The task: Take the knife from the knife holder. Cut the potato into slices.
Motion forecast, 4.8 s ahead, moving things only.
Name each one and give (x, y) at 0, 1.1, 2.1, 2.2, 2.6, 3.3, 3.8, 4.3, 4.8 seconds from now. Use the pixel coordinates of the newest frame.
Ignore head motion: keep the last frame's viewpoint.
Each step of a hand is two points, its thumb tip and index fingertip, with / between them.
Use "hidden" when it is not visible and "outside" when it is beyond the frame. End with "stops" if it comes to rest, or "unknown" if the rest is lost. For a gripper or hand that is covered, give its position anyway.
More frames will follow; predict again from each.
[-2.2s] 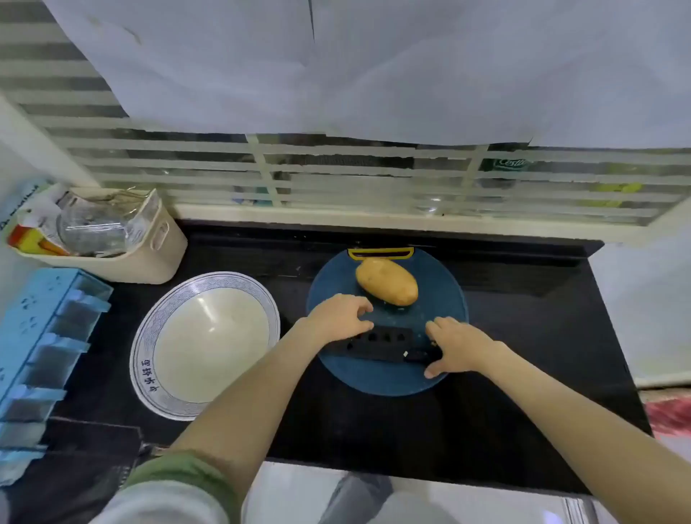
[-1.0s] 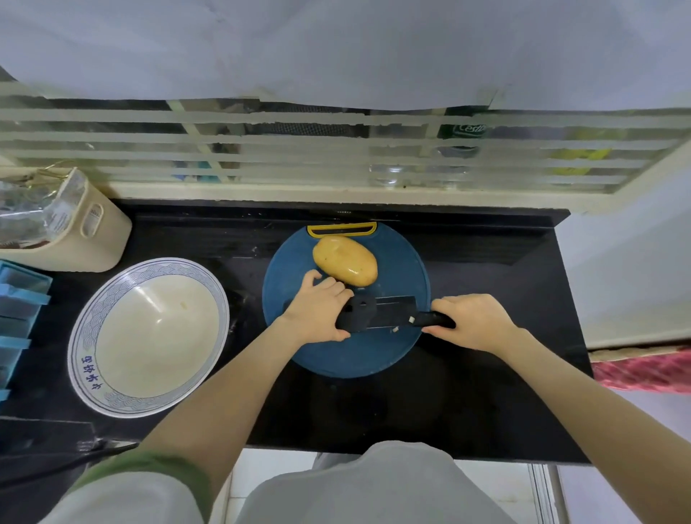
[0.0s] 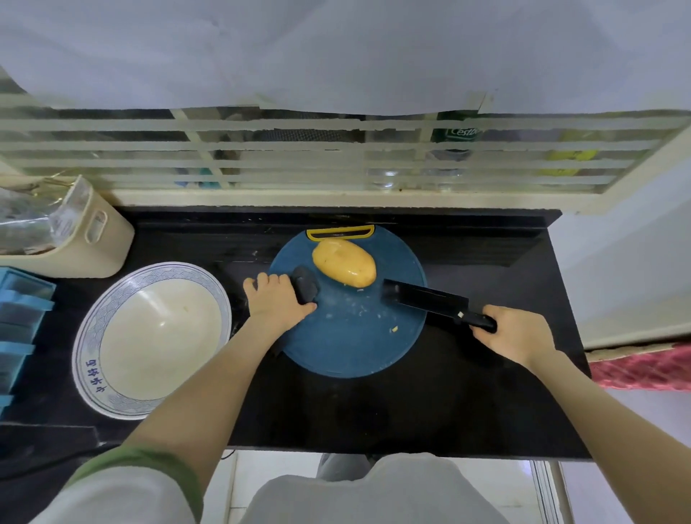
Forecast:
black kitchen knife: (443, 305) (404, 271) (404, 271) (404, 271) (406, 272) (396, 272) (364, 281) (364, 279) (369, 278)
black perforated knife sheath: (296, 294) (345, 272) (460, 299) stops
large yellow potato: (344, 263) (344, 263) (345, 258) (346, 259) (350, 255) (353, 291) stops
left hand: (316, 301)/(285, 284) (358, 239)/(328, 255) (381, 277)/(360, 245) (383, 276)/(355, 243) (380, 274)/(319, 234) (361, 280)/(331, 248) (356, 276)/(334, 293) (353, 275)/(334, 302) (357, 277)/(329, 289)
right hand: (474, 324)/(479, 322) (379, 277)/(378, 278) (475, 295)/(478, 293) (472, 294)/(488, 284) (400, 330)/(425, 307) (408, 302)/(408, 316) (383, 314)/(386, 330) (384, 321)/(388, 333) (381, 326)/(386, 337)

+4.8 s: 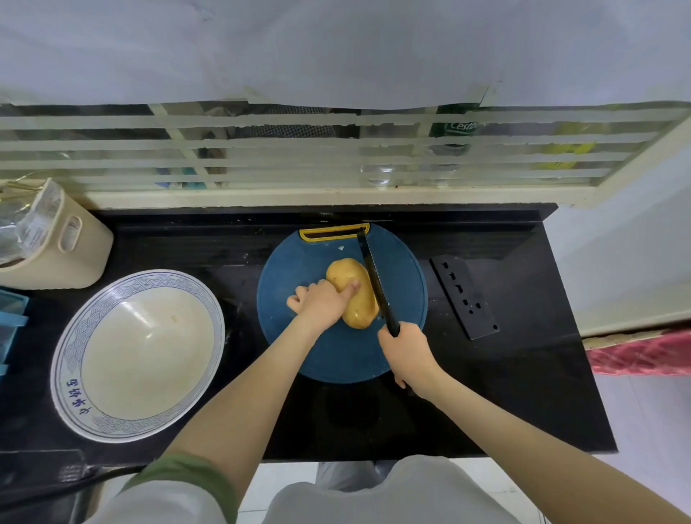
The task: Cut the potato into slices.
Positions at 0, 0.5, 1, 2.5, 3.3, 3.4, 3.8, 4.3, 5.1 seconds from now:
black kitchen knife: (377, 285) (375, 272) (381, 287) (387, 295) (404, 314) (408, 313) (436, 315) (443, 307) (438, 305)
small skin-covered potato slice: hidden hidden hidden hidden (385, 287) (392, 291) (415, 293) (417, 281) (422, 271)
left hand: (355, 278)/(326, 291) (353, 277)/(324, 289) (353, 278)/(325, 289) (349, 280)/(327, 292) (383, 278)/(385, 262) (400, 287)/(400, 276) (420, 289)/(416, 282) (424, 277)/(418, 271) (423, 275)/(419, 263)
right hand: (383, 329)/(389, 341) (380, 318)/(383, 327) (383, 338)/(389, 345) (386, 335)/(394, 342) (412, 323)/(426, 323) (414, 322)/(428, 321) (435, 327)/(448, 323) (449, 326)/(460, 322) (460, 326)/(470, 323)

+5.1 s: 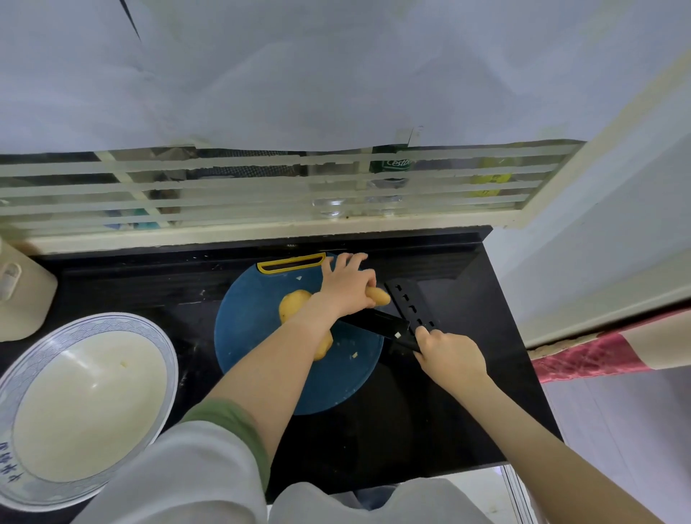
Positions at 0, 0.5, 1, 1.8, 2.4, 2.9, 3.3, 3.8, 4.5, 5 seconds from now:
black kitchen knife: (382, 325) (392, 307) (381, 303) (329, 303) (339, 300) (314, 303) (306, 308) stops
large yellow potato: (303, 321) (303, 321) (303, 321) (295, 329) (306, 320) (281, 324) stops
small skin-covered potato slice: (376, 295) (341, 286) (349, 308) stops
left hand: (376, 299)/(372, 287) (337, 281)/(332, 286) (338, 292)/(333, 267) (315, 319)/(269, 293) (324, 308)/(298, 315) (289, 312)/(267, 326) (291, 312)/(266, 323) (292, 313)/(266, 326) (292, 314)/(263, 327) (286, 315)/(261, 327)
right hand: (413, 344)/(423, 341) (418, 339)/(430, 345) (395, 336)/(403, 348) (341, 342)/(346, 355) (349, 341)/(351, 353) (323, 347)/(330, 357) (317, 352)/(322, 361) stops

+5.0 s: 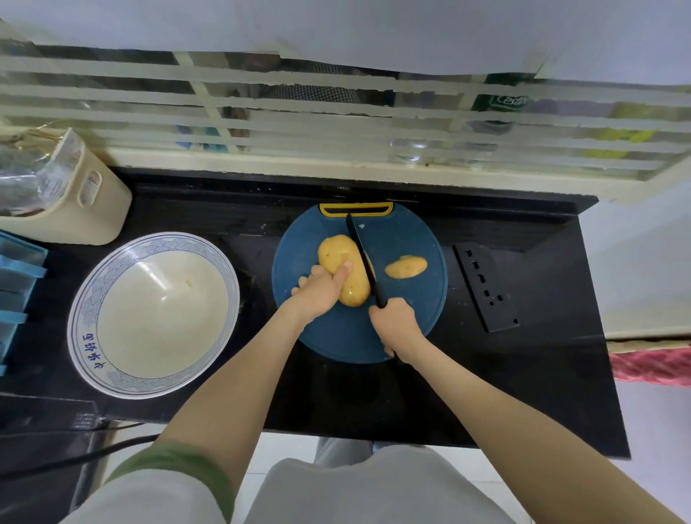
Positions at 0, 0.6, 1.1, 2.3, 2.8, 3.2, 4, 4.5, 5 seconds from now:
black kitchen knife: (366, 263) (392, 274) (415, 293) (456, 265) (455, 260) (397, 250) (375, 252) (372, 253) (374, 259)
thin oval potato slice: (370, 267) (385, 257) (416, 283) (414, 250) (419, 261) (405, 261) stops
left hand: (347, 263)/(318, 270) (324, 253)/(303, 254) (421, 277)/(413, 269) (414, 263)/(408, 246) (413, 269)/(417, 252) (326, 232)/(322, 217) (352, 253)/(322, 243) (356, 258)/(325, 243) (350, 256)/(323, 248)
right hand: (374, 309)/(380, 317) (401, 301)/(406, 316) (434, 309)/(448, 309) (470, 302)/(476, 314) (469, 302)/(472, 314) (404, 294)/(409, 308) (380, 304)/(386, 312) (378, 304)/(380, 311) (381, 314)/(383, 316)

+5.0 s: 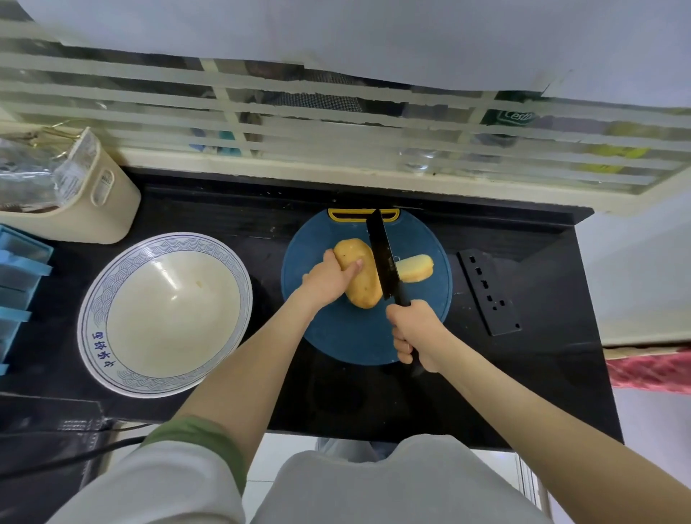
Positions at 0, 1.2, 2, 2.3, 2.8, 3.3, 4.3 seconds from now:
black kitchen knife: (385, 263) (379, 272) (377, 276) (370, 271) (404, 279) (434, 285) (459, 254)
pale oval potato slice: hidden hidden (377, 267) (372, 263) (398, 263) (433, 271) (422, 264)
left hand: (360, 259)/(332, 252) (359, 261)/(330, 251) (358, 262)/(330, 253) (346, 269)/(330, 263) (392, 255)/(400, 245) (429, 269)/(419, 269) (414, 287)/(404, 269)
right hand: (391, 317)/(394, 318) (385, 322)/(390, 330) (388, 323)/(390, 332) (384, 313)/(391, 321) (425, 301)/(438, 306) (457, 297)/(467, 299) (478, 292)/(485, 305)

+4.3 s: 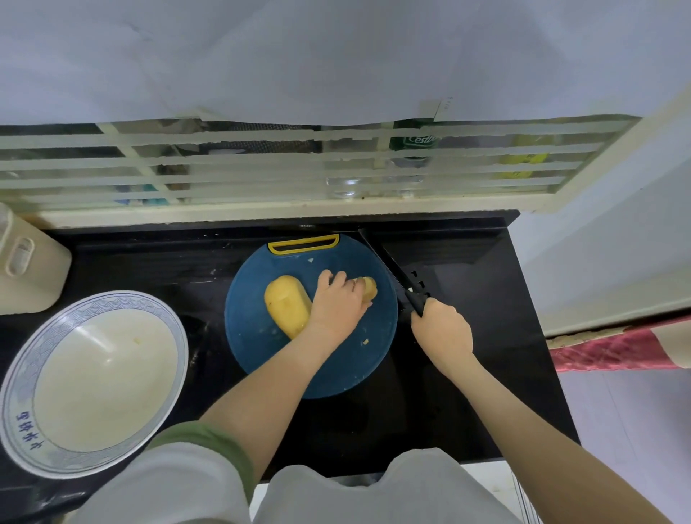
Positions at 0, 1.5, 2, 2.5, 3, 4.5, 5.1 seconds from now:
black kitchen knife: (395, 273) (318, 289) (318, 292) (320, 295) (323, 297) (365, 309) (376, 304)
large yellow potato: (288, 306) (301, 304) (300, 305) (299, 305) (302, 305) (293, 310) (293, 310)
pale potato slice: hidden hidden hidden hidden hidden (369, 300) (376, 271)
left hand: (360, 310)/(348, 293) (306, 288)/(274, 287) (302, 290)/(273, 287) (303, 291)/(274, 290) (304, 287)/(273, 289) (369, 293)/(371, 284) (365, 259)/(363, 256)
right hand: (418, 308)/(426, 320) (330, 339)/(333, 344) (335, 346)/(339, 349) (331, 346)/(334, 352) (338, 349)/(342, 348) (390, 322)/(402, 322) (406, 324)/(416, 320)

